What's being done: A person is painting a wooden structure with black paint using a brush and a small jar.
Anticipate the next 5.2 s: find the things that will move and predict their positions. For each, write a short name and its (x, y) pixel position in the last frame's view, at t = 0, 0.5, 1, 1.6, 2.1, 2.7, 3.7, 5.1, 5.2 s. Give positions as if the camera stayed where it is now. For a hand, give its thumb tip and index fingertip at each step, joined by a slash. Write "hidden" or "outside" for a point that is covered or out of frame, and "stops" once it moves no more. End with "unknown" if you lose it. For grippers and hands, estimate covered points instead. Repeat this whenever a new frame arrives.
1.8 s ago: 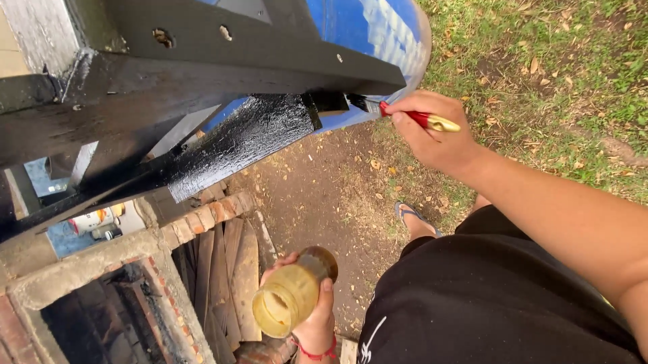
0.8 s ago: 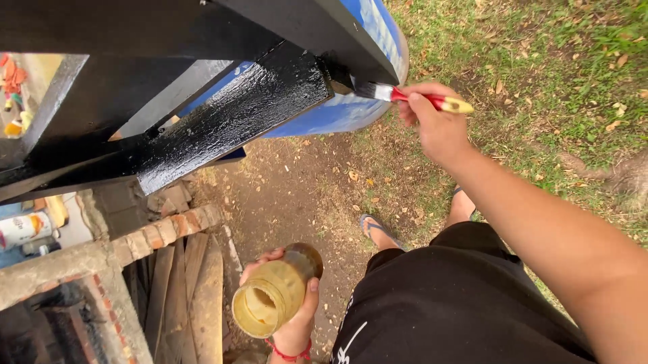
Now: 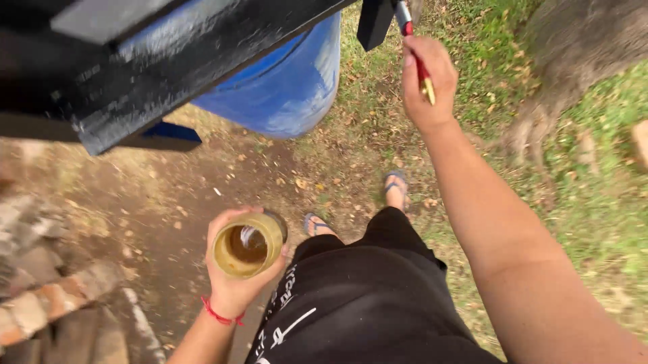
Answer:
red-handled paintbrush: (410, 38) (415, 124) (444, 128) (373, 215) (330, 208) (348, 215) (374, 200) outside outside
small yellowish glass jar: (250, 243) (282, 214) (289, 198) (307, 188) (292, 201) (306, 200) (295, 186) (274, 215) (274, 216)
left hand: (285, 249)/(243, 213) (313, 230)/(271, 190) (320, 199)/(271, 175) (331, 190)/(283, 166) (308, 197)/(264, 184) (314, 192)/(278, 184) (309, 191)/(276, 169) (278, 210)/(256, 203) (275, 210)/(256, 204)
right hand: (411, 51)/(402, 45) (432, 140)/(422, 123) (485, 130)/(456, 126) (363, 228)/(359, 221) (316, 217)/(325, 196) (340, 233)/(345, 202) (376, 217)/(390, 208) outside outside

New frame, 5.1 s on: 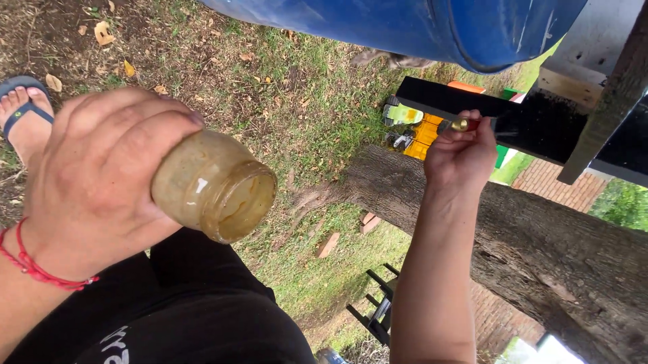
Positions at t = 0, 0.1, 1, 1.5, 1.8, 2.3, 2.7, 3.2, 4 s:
red-handled paintbrush: (482, 126) (489, 126) (501, 115) (505, 126) (501, 122) (522, 160) (502, 149) (529, 174) (518, 178)
small yellowish glass jar: (208, 183) (204, 183) (189, 186) (185, 184) (192, 188) (189, 186) (187, 190) (190, 193) (189, 201)
left hand: (218, 177)/(192, 125) (211, 170)/(188, 125) (191, 162)/(172, 127) (189, 168)/(165, 124) (196, 178)/(174, 129) (196, 178)/(171, 130) (201, 188)/(168, 132) (199, 187)/(171, 133) (202, 194)/(173, 137)
right hand: (486, 121)/(481, 114) (500, 124)/(497, 117) (504, 111)/(500, 107) (511, 126)/(506, 118) (506, 119)/(503, 124) (539, 158)/(531, 159) (513, 147)/(513, 155) (545, 169)/(534, 167) (528, 173)/(512, 181)

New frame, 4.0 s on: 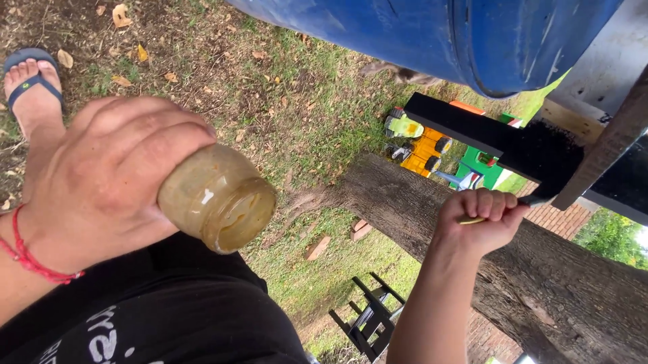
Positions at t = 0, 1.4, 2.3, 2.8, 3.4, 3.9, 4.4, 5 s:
red-handled paintbrush: (514, 204) (492, 176) (483, 175) (521, 202) (501, 153) (507, 162) (488, 125) (474, 145)
small yellowish glass jar: (213, 196) (224, 187) (227, 200) (231, 205) (221, 207) (217, 198) (206, 188) (210, 198)
left hand: (224, 190)/(207, 134) (236, 185)/(218, 127) (237, 207)/(224, 137) (241, 211)/(228, 143) (230, 199)/(218, 142) (229, 192)/(209, 134) (216, 177)/(193, 120) (224, 193)/(202, 127)
right hand: (524, 201)/(509, 206) (496, 178)/(491, 192) (487, 175)/(486, 183) (530, 202)/(519, 212) (515, 151)/(506, 157) (531, 166)/(510, 144) (496, 124)/(488, 117) (490, 141)/(469, 141)

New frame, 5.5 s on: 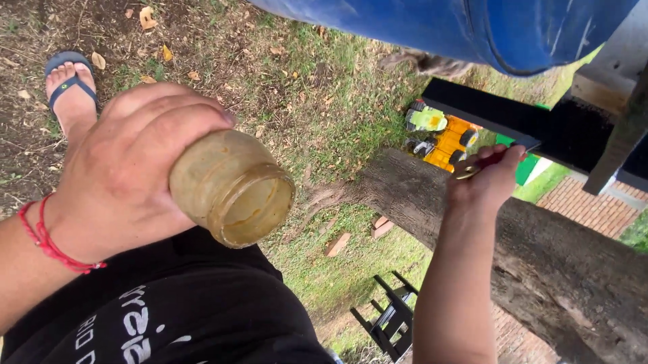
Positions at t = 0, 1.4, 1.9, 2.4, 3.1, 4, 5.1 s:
red-handled paintbrush: (499, 157) hidden hidden outside outside outside (439, 188)
small yellowish glass jar: (228, 186) (276, 295) outside hidden hidden outside (256, 234)
left hand: (242, 187)/(224, 121) (291, 295)/(285, 220) unknown

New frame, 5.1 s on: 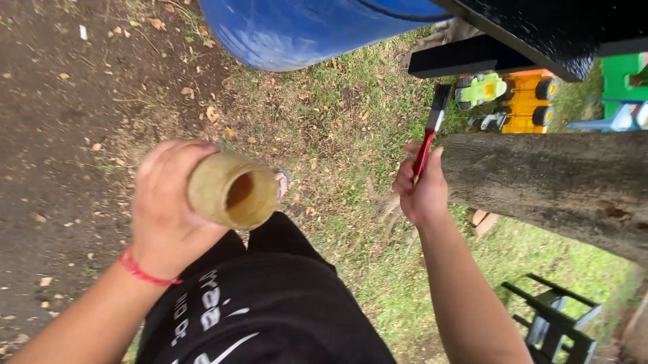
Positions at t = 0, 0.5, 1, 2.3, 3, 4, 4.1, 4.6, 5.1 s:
red-handled paintbrush: (428, 140) (438, 69) (439, 52) (404, 59) (418, 79) (447, 55) (439, 61) (444, 56) (406, 65)
small yellowish glass jar: (230, 190) (186, 194) (170, 193) (161, 201) (159, 197) stops
left hand: (252, 211)/(215, 153) (208, 200)/(167, 166) (184, 189)/(149, 165) (174, 201)/(139, 175) (176, 200)/(139, 171) (179, 208)/(137, 171) (178, 205)/(135, 168) (179, 202)/(134, 166) (178, 198)/(134, 168)
right hand: (431, 150)/(408, 150) (432, 73)/(427, 66) (434, 47)/(432, 45) (407, 59)/(407, 54) (425, 76)/(419, 70) (448, 51)/(444, 47) (441, 58)/(437, 53) (443, 52)/(440, 47) (415, 67)/(410, 61)

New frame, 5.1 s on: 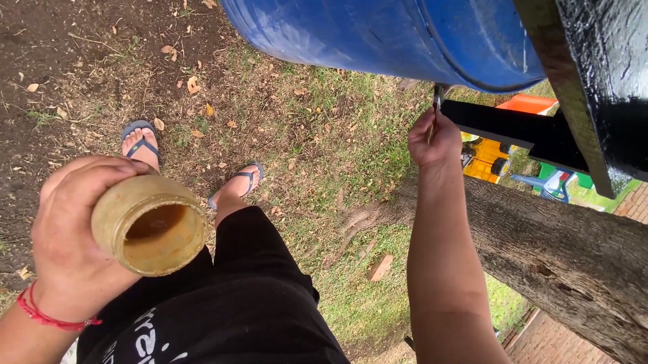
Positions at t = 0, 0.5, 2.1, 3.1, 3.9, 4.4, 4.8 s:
red-handled paintbrush: (435, 113) (450, 131) outside outside outside (504, 233) (502, 135)
small yellowish glass jar: (148, 223) (155, 229) outside outside (447, 360) (389, 257) (307, 240)
left hand: (176, 224)/(127, 180) (185, 239)/(137, 184) outside outside outside/(483, 322) (395, 282)/(409, 220) (329, 260)/(304, 194)
right hand: (443, 117)/(442, 111) (452, 131)/(449, 135) outside outside outside (492, 259)/(496, 240) (499, 138)/(501, 129)

